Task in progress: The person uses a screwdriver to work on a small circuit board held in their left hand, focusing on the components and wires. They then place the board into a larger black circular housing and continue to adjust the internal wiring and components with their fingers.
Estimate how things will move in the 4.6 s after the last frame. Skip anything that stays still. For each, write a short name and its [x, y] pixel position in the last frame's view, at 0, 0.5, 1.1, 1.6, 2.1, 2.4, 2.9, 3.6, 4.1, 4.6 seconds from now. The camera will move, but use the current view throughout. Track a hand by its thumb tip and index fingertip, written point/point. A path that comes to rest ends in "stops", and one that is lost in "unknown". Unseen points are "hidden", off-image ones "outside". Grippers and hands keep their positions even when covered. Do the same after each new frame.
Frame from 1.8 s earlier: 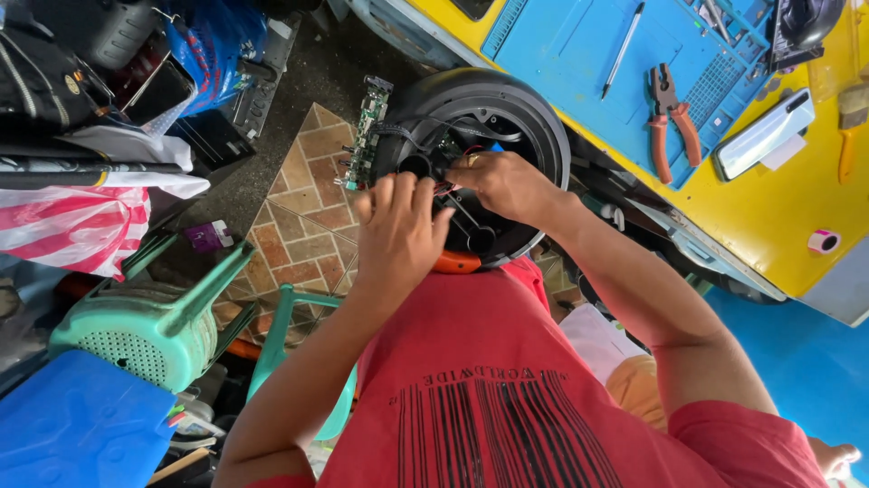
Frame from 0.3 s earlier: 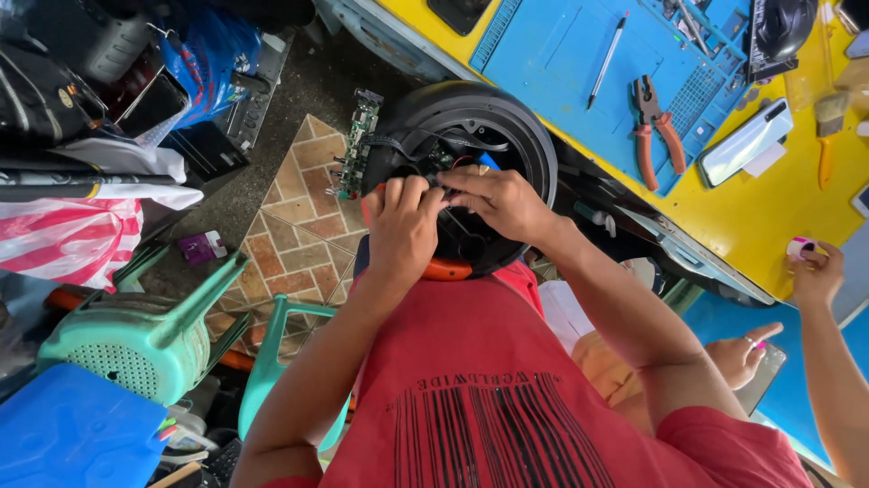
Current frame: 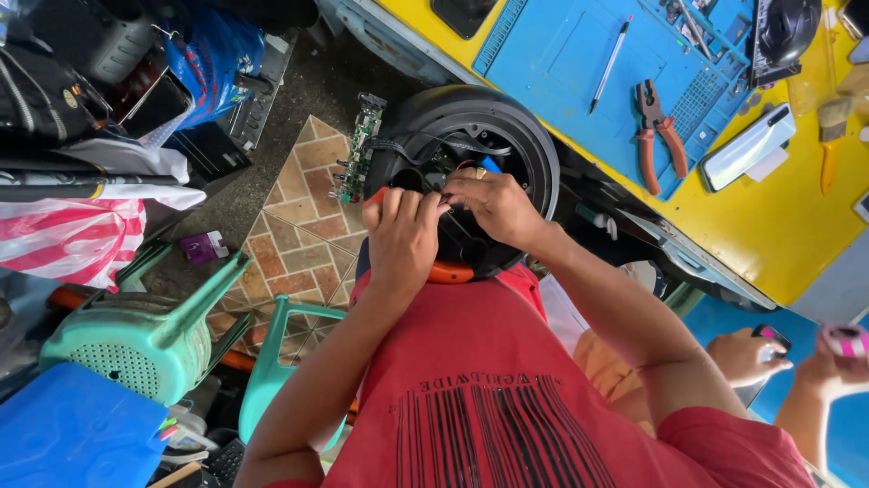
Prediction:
small green circuit board: [361, 148] [361, 148] [361, 148] [361, 148] [361, 148] [361, 148] [361, 148] [361, 148] [363, 141] [377, 158]
left hand: [449, 206]/[434, 198] [450, 209]/[444, 198] [459, 187]/[451, 177] [457, 182]/[453, 191] [458, 190]/[448, 203] [465, 188]/[458, 180] [429, 217]/[421, 209] [433, 244]/[415, 222] [363, 150]/[361, 147] [365, 158]/[372, 144]
right hand: [447, 198]/[437, 186] [457, 180]/[449, 183] [469, 174]/[453, 176] [456, 180]/[450, 171] [453, 177]/[444, 171] [472, 180]/[452, 162] [447, 200]/[429, 184] [465, 215]/[440, 178] [471, 172]/[453, 144] [408, 165]/[398, 154]

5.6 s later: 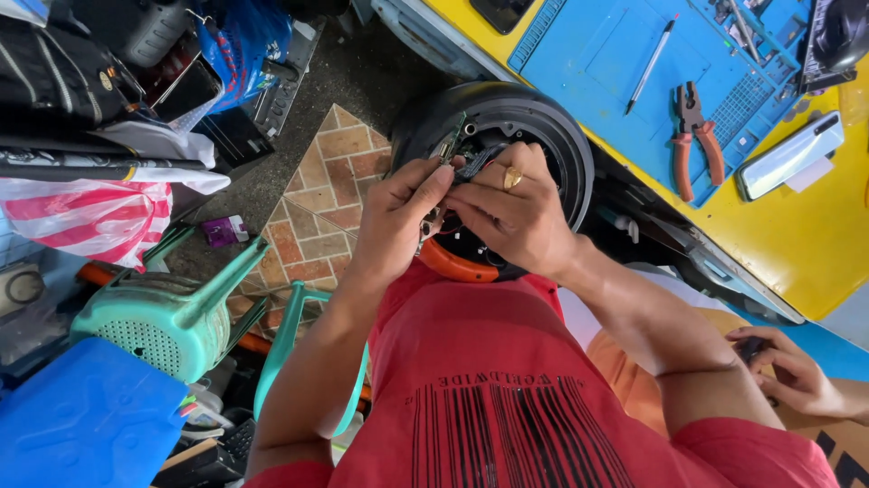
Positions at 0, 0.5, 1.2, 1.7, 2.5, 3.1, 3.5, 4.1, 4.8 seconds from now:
small green circuit board: [441, 169] [458, 180] [466, 185] [437, 175] [467, 178] [469, 180] [397, 162] [364, 205] [575, 127]
left hand: [444, 170]/[464, 170] [461, 176]/[474, 170] [469, 177]/[483, 174] [435, 164]/[454, 162] [464, 189]/[475, 180] [471, 178]/[480, 190] [392, 139]/[423, 140] [350, 189]/[388, 177] [440, 252]/[384, 206]
right hand: [449, 197]/[452, 190] [467, 210]/[468, 202] [473, 209]/[475, 203] [472, 216]/[473, 208] [470, 204]/[470, 201] [475, 195]/[480, 205] [524, 171]/[524, 173] [473, 212]/[473, 174] [581, 158]/[577, 141]

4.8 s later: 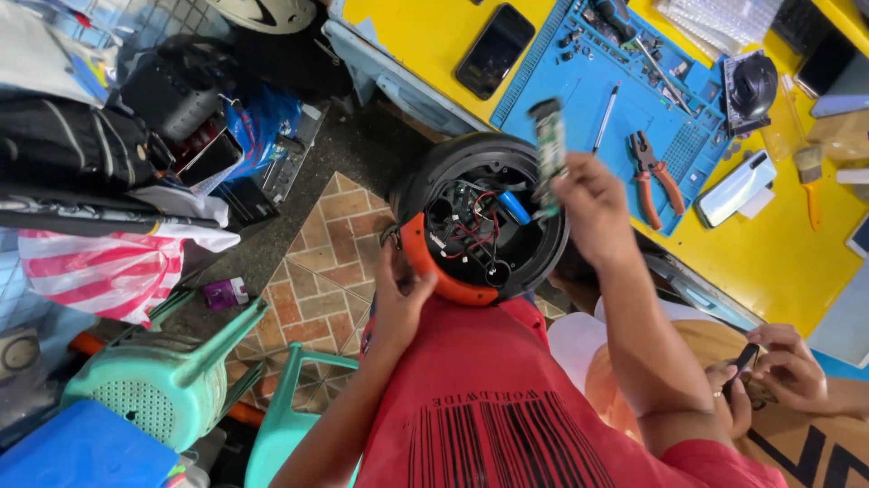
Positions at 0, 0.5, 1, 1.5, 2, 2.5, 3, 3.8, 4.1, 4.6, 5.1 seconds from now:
black cylindrical speaker housing with orange handle: [482, 218] [486, 219] [472, 247] [452, 267] [454, 266] [454, 266] [451, 264] [473, 282] [505, 326] [536, 340] [537, 323]
small green circuit board: [549, 156] [547, 109] [536, 130] [472, 217] [382, 293] [388, 251] [396, 220] [404, 244] [413, 253] [459, 228] [537, 106]
left hand: [445, 269]/[392, 236] [455, 265]/[406, 246] [432, 288]/[416, 275] [410, 297]/[390, 281] [393, 304]/[396, 297] [381, 244]/[381, 240] [388, 214]/[384, 222] [398, 243]/[393, 249] [406, 249]/[402, 249] [453, 231]/[448, 224] [524, 122]/[524, 106]
right hand: [557, 179]/[551, 166] [557, 115]/[555, 116] [550, 136]/[548, 133] [490, 234]/[488, 212] [411, 314]/[414, 283] [508, 306]/[546, 295] [481, 297]/[527, 280] [509, 307]/[550, 287] [539, 345]/[579, 321] [570, 363]/[610, 341] [586, 375]/[612, 375]

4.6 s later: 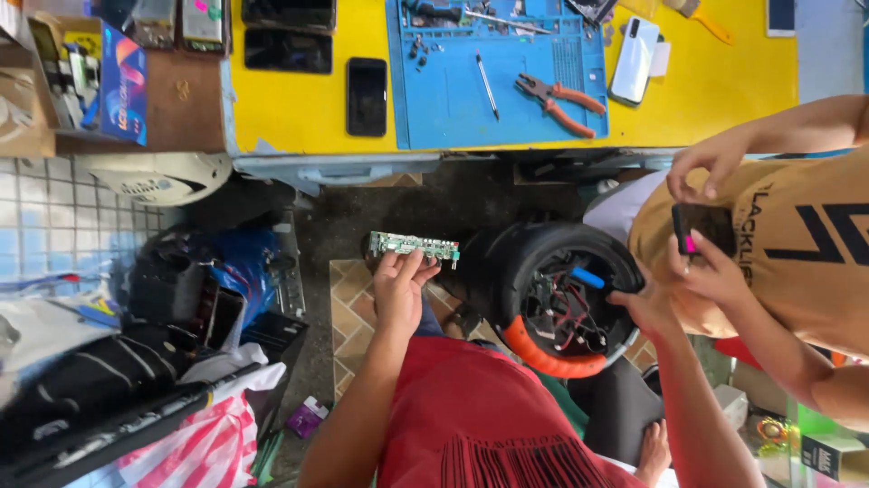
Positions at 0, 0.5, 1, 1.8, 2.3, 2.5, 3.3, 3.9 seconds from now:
black cylindrical speaker housing with orange handle: [550, 291] [542, 277] [543, 274] [580, 311] [595, 341] [588, 353] [617, 251] hidden
small green circuit board: [414, 247] [413, 118] [435, 91] [441, 89] [467, 78] stops
orange-handled pliers: [557, 100] [557, 100] [557, 100] [557, 100] [557, 100] [557, 100] [557, 100] [570, 75]
black and blue handled screwdriver: [468, 15] [468, 15] [468, 15] [468, 15] [468, 15] [468, 15] [489, 7] [541, 48]
left hand: [418, 250]/[412, 248] [417, 134]/[411, 122] [425, 114]/[417, 96] [410, 116]/[401, 98] [435, 115]/[415, 74] [481, 99]/[486, 76] [447, 10]/outside [530, 87]/[522, 81]
right hand: [593, 292]/[616, 252] [610, 293]/[636, 279] [596, 300]/[618, 296] [645, 346]/[667, 321] [667, 385]/[685, 355] [666, 394]/[682, 370] [563, 113]/[574, 79] [567, 102]/[571, 75]

